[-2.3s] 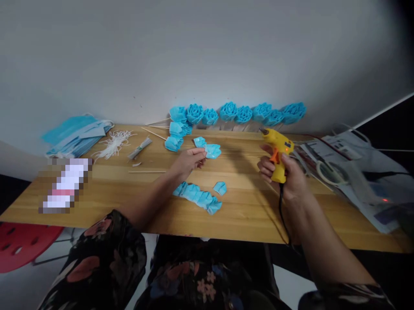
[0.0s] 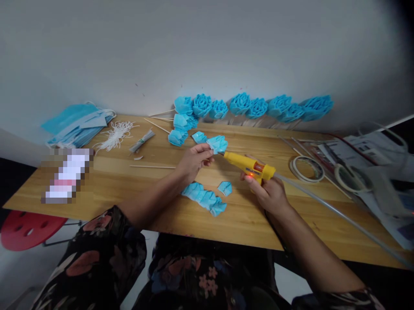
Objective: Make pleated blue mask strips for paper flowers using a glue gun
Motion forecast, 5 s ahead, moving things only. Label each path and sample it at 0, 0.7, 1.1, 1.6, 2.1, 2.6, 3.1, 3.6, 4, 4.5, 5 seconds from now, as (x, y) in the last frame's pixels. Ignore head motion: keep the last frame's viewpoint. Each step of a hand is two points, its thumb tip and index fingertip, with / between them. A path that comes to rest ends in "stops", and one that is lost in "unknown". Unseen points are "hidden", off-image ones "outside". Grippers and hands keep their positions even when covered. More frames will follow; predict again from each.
yellow hot glue gun: (254, 167) (258, 164) (260, 163) (260, 161) (267, 160) (275, 162) stops
small blue mask petal: (225, 188) (225, 188) (225, 188) (225, 188) (225, 188) (225, 188) (228, 180) (226, 157) stops
right hand: (244, 176)/(242, 180) (249, 173)/(245, 179) (249, 173)/(247, 178) (249, 169)/(246, 169) (257, 162)/(267, 178) (239, 179)/(236, 181) (233, 173)/(233, 177) (234, 154)/(234, 156) stops

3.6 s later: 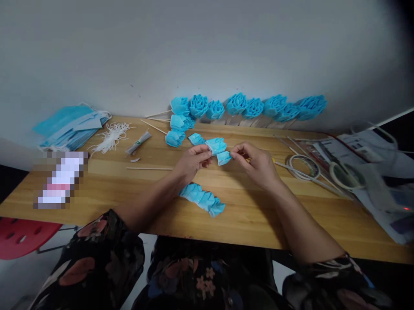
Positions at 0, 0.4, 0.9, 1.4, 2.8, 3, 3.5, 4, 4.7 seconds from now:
pleated blue mask strip: (213, 145) (215, 145) (216, 145) (218, 147) (218, 148) (218, 148) (217, 148) (221, 156) (220, 155)
left hand: (215, 153)/(212, 152) (217, 154)/(214, 153) (217, 154)/(214, 153) (218, 147)/(216, 152) (214, 145)/(214, 149) (217, 146)/(214, 151) (218, 151)/(212, 151) (225, 159)/(220, 160) (224, 157)/(217, 161)
right hand: (231, 154)/(231, 157) (231, 155)/(231, 157) (231, 155)/(230, 157) (232, 156)/(230, 158) (229, 155)/(230, 159) (229, 156)/(229, 159) (230, 153)/(231, 151) (222, 160)/(225, 140) (223, 160)/(223, 140)

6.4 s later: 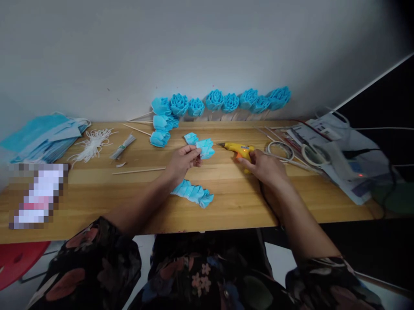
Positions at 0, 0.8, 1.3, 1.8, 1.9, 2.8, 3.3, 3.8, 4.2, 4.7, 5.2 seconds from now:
yellow hot glue gun: (242, 152) (273, 126) (241, 150) (237, 152) (235, 153) (236, 153) (248, 138) (243, 148) (239, 143) stops
right hand: (240, 158)/(249, 160) (268, 137)/(262, 137) (241, 159)/(235, 165) (236, 163)/(234, 168) (235, 163)/(234, 168) (233, 164)/(234, 167) (249, 139)/(241, 153) (249, 147)/(255, 155) (212, 157)/(211, 158) (211, 156)/(211, 159) (212, 158)/(209, 162)

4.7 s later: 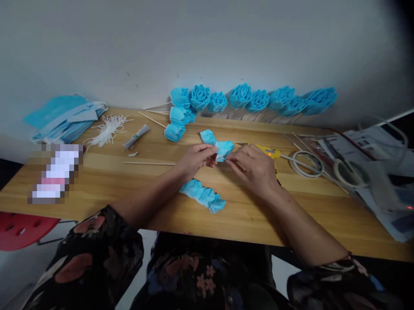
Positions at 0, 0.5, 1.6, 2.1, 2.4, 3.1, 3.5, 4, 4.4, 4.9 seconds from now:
pleated blue mask strip: (223, 149) (222, 149) (222, 150) (222, 151) (222, 150) (223, 150) (223, 150) (226, 153) stops
left hand: (222, 149)/(217, 153) (221, 150)/(217, 155) (224, 153)/(217, 157) (224, 152)/(218, 157) (220, 151)/(217, 157) (222, 153)/(219, 159) (221, 153)/(217, 158) (223, 156)/(218, 162) (225, 159)/(218, 165) (223, 154)/(217, 160)
right hand: (229, 159)/(227, 161) (229, 161)/(225, 165) (228, 161)/(223, 163) (229, 159)/(225, 161) (230, 160)/(227, 161) (231, 158)/(229, 160) (233, 160)/(230, 159) (231, 154)/(234, 166) (226, 162)/(233, 169) (225, 165)/(228, 165)

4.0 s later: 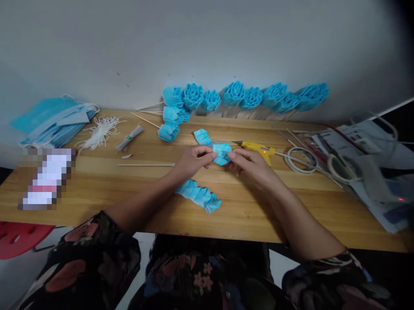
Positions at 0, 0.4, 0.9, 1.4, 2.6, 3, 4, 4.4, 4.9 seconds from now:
pleated blue mask strip: (220, 152) (222, 155) (219, 153) (221, 154) (219, 154) (220, 154) (231, 149) (220, 153) (215, 148)
left hand: (218, 155)/(213, 161) (219, 158)/(213, 164) (217, 153)/(211, 159) (220, 156)/(212, 163) (216, 159)/(209, 161) (218, 161)/(211, 163) (216, 142)/(219, 162) (209, 137)/(216, 146) (209, 137)/(205, 138)
right hand: (225, 153)/(229, 165) (220, 161)/(228, 168) (219, 164)/(222, 164) (220, 163)/(222, 163) (219, 163)/(227, 166) (218, 164)/(221, 164) (239, 150)/(238, 154) (225, 164)/(226, 169) (220, 166)/(229, 174)

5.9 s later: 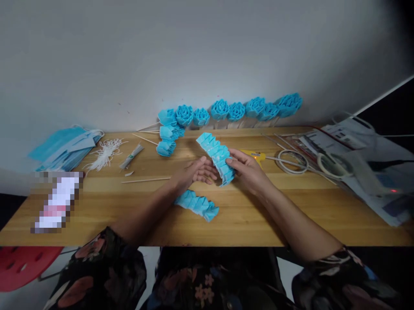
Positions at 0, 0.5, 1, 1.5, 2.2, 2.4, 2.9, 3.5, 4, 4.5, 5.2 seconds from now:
pleated blue mask strip: (217, 157) (214, 158) (216, 167) (212, 164) (214, 165) (214, 167) (214, 167) (217, 172) (216, 175) (219, 179) (220, 175)
left hand: (209, 156)/(215, 166) (207, 154)/(204, 159) (206, 153)/(199, 160) (205, 156)/(198, 160) (208, 158)/(201, 163) (209, 159)/(202, 163) (210, 159)/(203, 164) (214, 164)/(206, 169) (207, 153)/(205, 159) (211, 161)/(205, 166) (213, 158)/(208, 164)
right hand: (225, 160)/(220, 153) (221, 163)/(217, 154) (224, 160)/(213, 159) (240, 146)/(226, 147) (239, 146)/(234, 145) (240, 148)/(234, 145) (233, 156)/(230, 149) (227, 144)/(222, 145) (215, 151)/(217, 157) (213, 155)/(216, 161) (216, 155)/(221, 161)

